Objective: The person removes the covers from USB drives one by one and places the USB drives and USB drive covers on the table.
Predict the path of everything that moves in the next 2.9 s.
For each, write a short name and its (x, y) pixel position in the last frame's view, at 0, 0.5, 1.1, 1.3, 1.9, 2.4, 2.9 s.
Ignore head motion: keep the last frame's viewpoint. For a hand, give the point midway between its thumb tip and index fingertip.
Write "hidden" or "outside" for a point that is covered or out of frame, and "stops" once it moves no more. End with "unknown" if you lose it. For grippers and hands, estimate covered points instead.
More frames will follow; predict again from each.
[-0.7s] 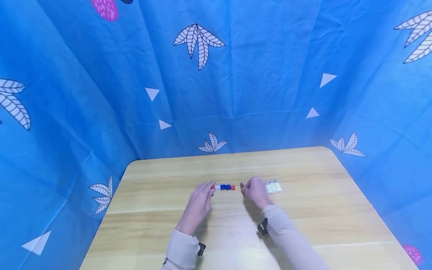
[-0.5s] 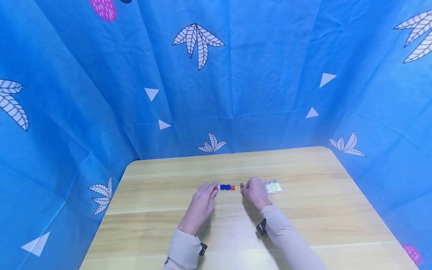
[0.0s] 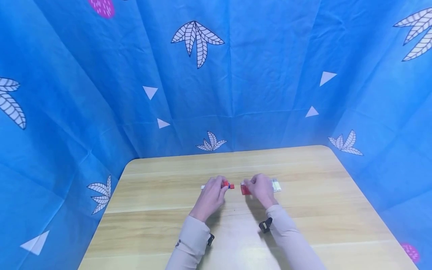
red USB drive cover: (225, 183) (237, 183) (241, 209) (241, 205) (240, 192) (239, 182) hidden
left hand: (225, 186) (235, 185) (239, 200) (241, 212) (235, 188) (237, 184) unknown
right hand: (245, 186) (260, 176) (264, 178) (263, 179) (264, 181) (266, 181) unknown

